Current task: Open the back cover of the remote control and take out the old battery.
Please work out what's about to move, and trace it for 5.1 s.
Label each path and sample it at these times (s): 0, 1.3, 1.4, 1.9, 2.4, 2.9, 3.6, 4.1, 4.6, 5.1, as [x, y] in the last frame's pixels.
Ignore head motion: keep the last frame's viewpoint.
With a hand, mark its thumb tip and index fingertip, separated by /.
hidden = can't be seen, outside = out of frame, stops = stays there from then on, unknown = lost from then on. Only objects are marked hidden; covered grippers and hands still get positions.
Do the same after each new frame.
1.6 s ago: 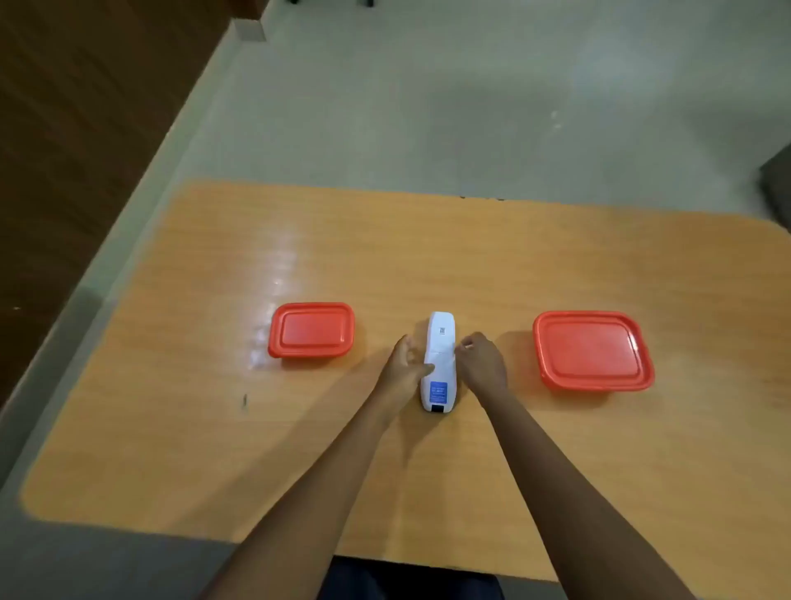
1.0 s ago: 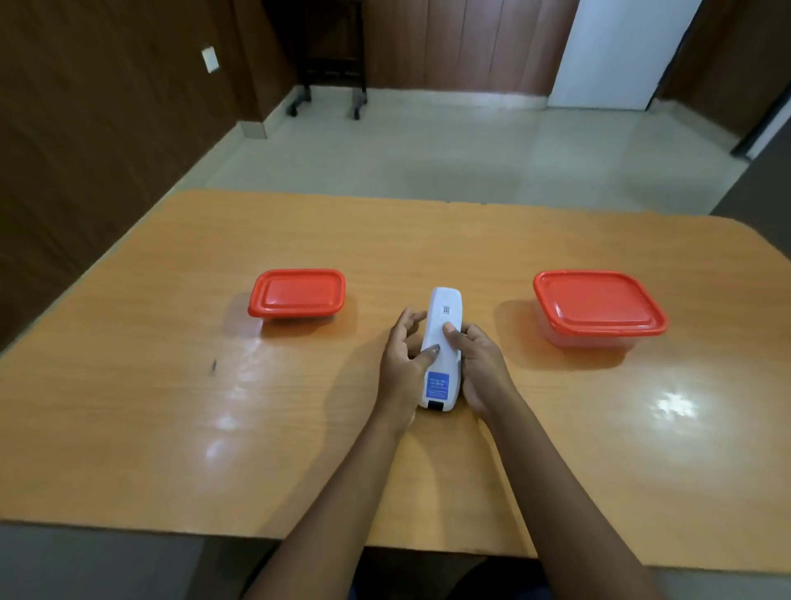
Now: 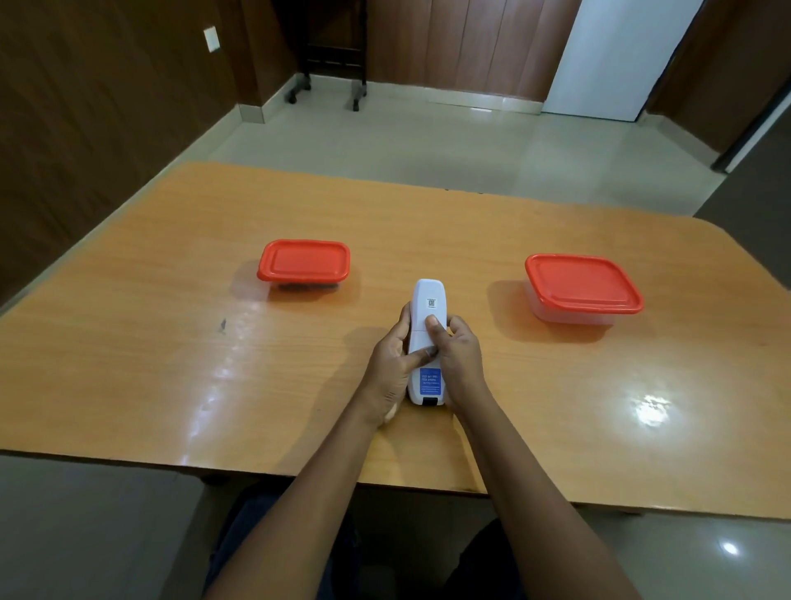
white remote control: [428, 343] [429, 343] [428, 344] [430, 345] [428, 347] [430, 349] [421, 358] [414, 354] [414, 350] [417, 346]
white battery cover: [429, 303] [488, 327] [496, 343] hidden hidden hidden [496, 350] stops
red battery: hidden [435, 305] [435, 305] [437, 306] [442, 311] [448, 316] [395, 331] hidden hidden hidden
red battery: hidden [427, 305] [427, 305] [428, 306] [429, 309] [429, 314] [418, 323] [413, 319] [418, 315] hidden
left hand: [435, 348]/[422, 303] [435, 353]/[424, 306] [436, 352]/[425, 306] [436, 350]/[429, 305] [435, 349]/[426, 308] [434, 341]/[433, 317] [386, 326]/[391, 326] [406, 319]/[413, 327] [420, 295]/[416, 306] [407, 284]/[400, 295]
right hand: [427, 317]/[425, 327] [498, 305]/[485, 313] [509, 326]/[498, 335] [440, 314]/[436, 302] [445, 346]/[440, 324] [461, 317]/[448, 318] [434, 324]/[422, 309] [420, 331]/[420, 331] [422, 332]/[427, 312] [421, 326]/[422, 305]

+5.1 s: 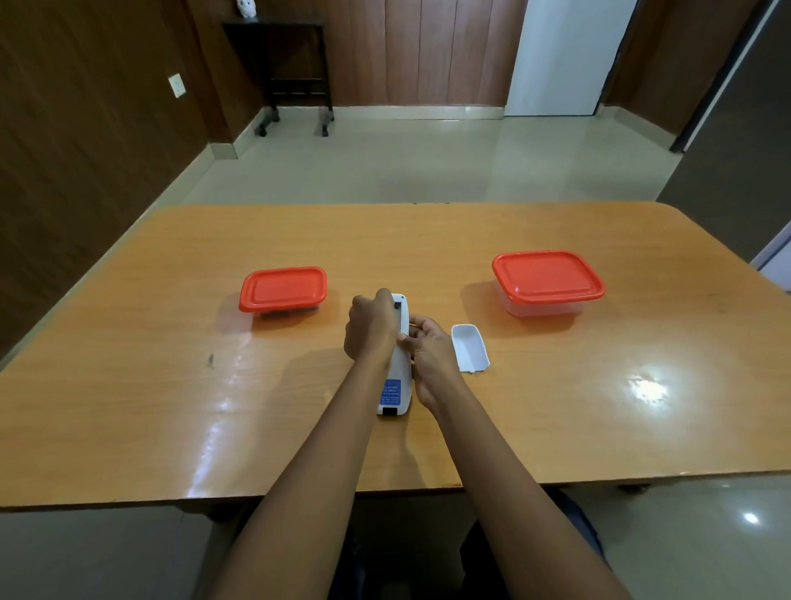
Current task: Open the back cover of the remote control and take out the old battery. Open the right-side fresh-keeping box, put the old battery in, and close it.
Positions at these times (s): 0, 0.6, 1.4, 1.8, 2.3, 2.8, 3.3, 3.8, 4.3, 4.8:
red battery: hidden hidden [376, 309] [394, 314] [446, 342] [498, 370] [550, 397] stops
large red lid: [548, 276] [548, 276] [548, 276] [548, 276] [548, 276] [548, 276] [548, 276] [565, 278] [555, 257] [678, 301]
large clear plastic box: [543, 306] [543, 306] [543, 306] [543, 306] [543, 306] [543, 306] [543, 306] [530, 294] [543, 289] [553, 285]
left hand: [379, 298]/[376, 309] [399, 301]/[388, 310] [375, 303]/[370, 318] [396, 308]/[391, 325] [510, 374]/[520, 374] [532, 387]/[512, 370] [509, 316]/[480, 268] [554, 309]/[506, 241] [567, 311]/[517, 237] [559, 313]/[513, 256]
right hand: [398, 335]/[396, 316] [400, 334]/[398, 317] [408, 340]/[406, 336] [412, 326]/[413, 310] [543, 363]/[536, 355] [549, 375]/[548, 370] [504, 299]/[516, 267] [545, 288]/[545, 286] [583, 257]/[571, 268] [790, 268]/[766, 271]

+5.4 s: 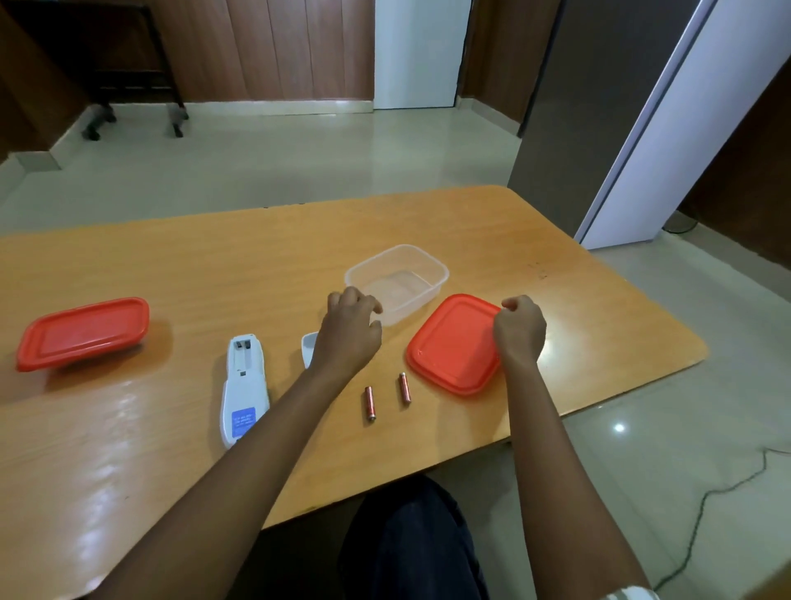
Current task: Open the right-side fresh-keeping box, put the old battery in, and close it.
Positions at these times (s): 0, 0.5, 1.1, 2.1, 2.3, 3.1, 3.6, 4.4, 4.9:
red battery: [370, 403] [372, 365] [374, 319] [383, 301] [383, 301] hidden hidden hidden hidden
red battery: [404, 388] [404, 388] [404, 304] [398, 302] [398, 302] hidden hidden hidden hidden
large red lid: [457, 343] [439, 361] [439, 361] [441, 361] [447, 360] [394, 266] [393, 273] [392, 270] [412, 304]
large clear plastic box: [397, 283] [397, 283] [397, 283] [397, 283] [397, 283] [373, 307] [401, 309] hidden hidden
left hand: [373, 319]/[377, 308] [374, 381]/[364, 374] [363, 305]/[376, 310] [400, 362]/[401, 346] [395, 363]/[400, 342] [349, 277]/[359, 299] [360, 298]/[368, 300] [356, 224]/[362, 252] [390, 245]/[388, 263]
right hand: [511, 317]/[505, 304] [458, 343]/[440, 342] [407, 299]/[396, 288] [476, 333]/[488, 326] [484, 326]/[488, 328] [380, 274]/[377, 271] [441, 276]/[441, 280] [445, 279]/[446, 284] [438, 253]/[447, 262]

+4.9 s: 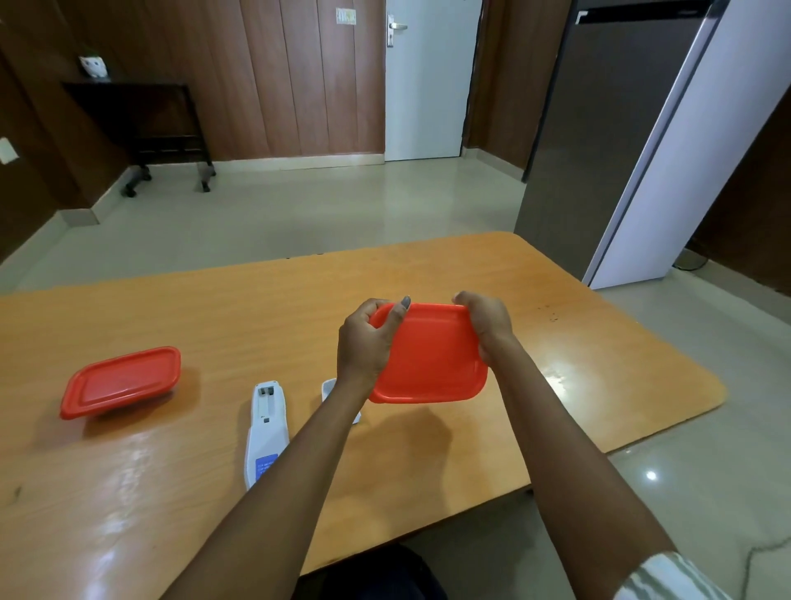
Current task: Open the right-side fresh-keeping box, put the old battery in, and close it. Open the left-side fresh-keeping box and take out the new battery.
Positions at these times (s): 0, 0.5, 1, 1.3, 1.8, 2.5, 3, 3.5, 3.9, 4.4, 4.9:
large red lid: [428, 353] [439, 349] [462, 377] [449, 331] [492, 285] [488, 238] [478, 232] stops
large clear plastic box: hidden hidden hidden [446, 367] [494, 308] [494, 256] [476, 246] stops
left hand: [405, 297]/[404, 313] [433, 337]/[399, 338] [460, 358]/[423, 352] [428, 326]/[429, 346] [479, 285]/[445, 270] [477, 253]/[478, 240] [469, 226]/[468, 219] [381, 237]/[397, 237] [224, 343]/[247, 343] [66, 420]/[90, 413] [58, 420]/[27, 401]
right hand: [450, 302]/[459, 311] [471, 283]/[459, 311] [432, 271]/[431, 315] [474, 342]/[482, 315] [535, 291]/[531, 290] [525, 239]/[522, 236] [521, 239]/[517, 232] [491, 268]/[478, 259] [385, 359]/[361, 352] [243, 418]/[215, 416] [138, 401]/[132, 371]

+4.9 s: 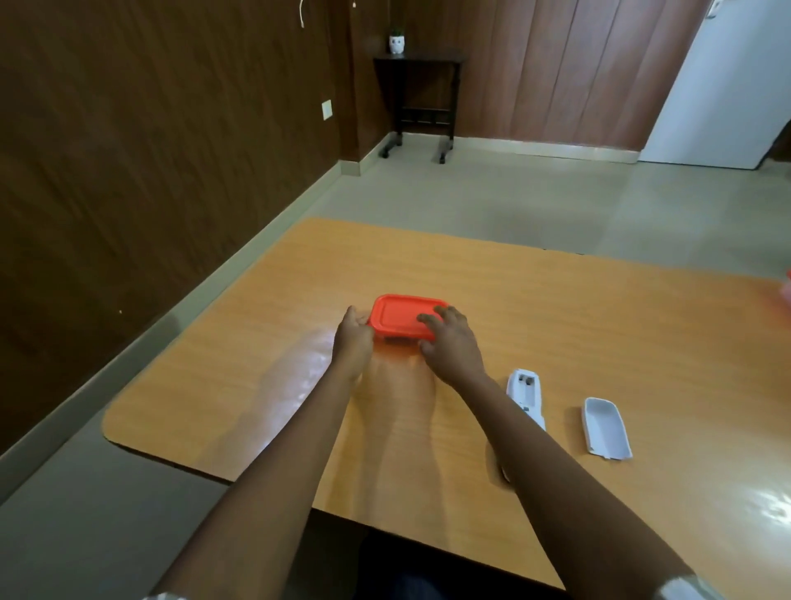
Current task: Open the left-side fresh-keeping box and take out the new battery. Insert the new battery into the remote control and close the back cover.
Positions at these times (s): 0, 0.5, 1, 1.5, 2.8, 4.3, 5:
white remote control: [526, 414] [526, 414] [526, 414] [526, 414] [526, 414] [526, 414] [529, 432]
small red lid: [409, 317] [403, 353] [404, 362] [440, 329] [431, 453] stops
small clear plastic box: [400, 340] [394, 385] [382, 384] [395, 381] [405, 372] stops
black and green battery: hidden hidden hidden hidden hidden [539, 373] [565, 382]
left hand: [372, 331]/[353, 307] [411, 381]/[376, 333] [387, 384]/[366, 351] [422, 397]/[372, 353] [410, 371]/[395, 377] [535, 363]/[533, 375] [547, 414]/[504, 387]
right hand: [423, 340]/[420, 312] [403, 381]/[390, 348] [383, 388]/[387, 371] [463, 327]/[452, 326] [428, 354]/[426, 357] [545, 385]/[535, 372] [566, 388]/[556, 376]

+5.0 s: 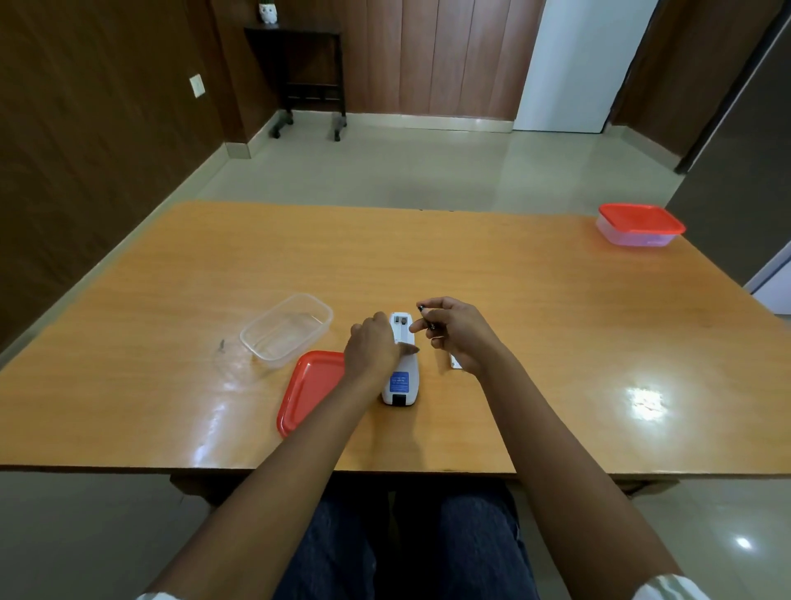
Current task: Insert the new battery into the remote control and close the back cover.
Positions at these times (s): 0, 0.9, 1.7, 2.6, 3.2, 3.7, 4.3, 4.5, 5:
white remote control: [402, 360] [408, 345] [406, 342] [405, 345] [412, 369] [411, 352] [406, 345] [400, 344] [396, 343]
white battery cover: [456, 360] [456, 360] [456, 360] [456, 360] [456, 360] [456, 360] [456, 360] [456, 360] [463, 346]
black and green battery: [424, 312] [435, 315] [413, 297] [404, 313] [405, 318] [406, 322] [404, 308] [399, 310] [395, 312]
black and green battery: [436, 328] hidden hidden hidden hidden [429, 318] [411, 310] [406, 312] [402, 311]
left hand: [417, 344]/[382, 330] [428, 335]/[392, 326] [425, 332]/[396, 325] [419, 332]/[396, 332] [391, 277]/[389, 280] [427, 340]/[391, 331] [419, 337]/[410, 329] [414, 339]/[405, 326] [413, 338]/[403, 326]
right hand: [424, 317]/[417, 309] [431, 303]/[431, 300] [412, 300]/[413, 283] [415, 316]/[406, 325] [409, 319]/[398, 319] [440, 312]/[437, 312] [403, 321]/[418, 316] [396, 323]/[417, 314] [465, 353]/[481, 352]

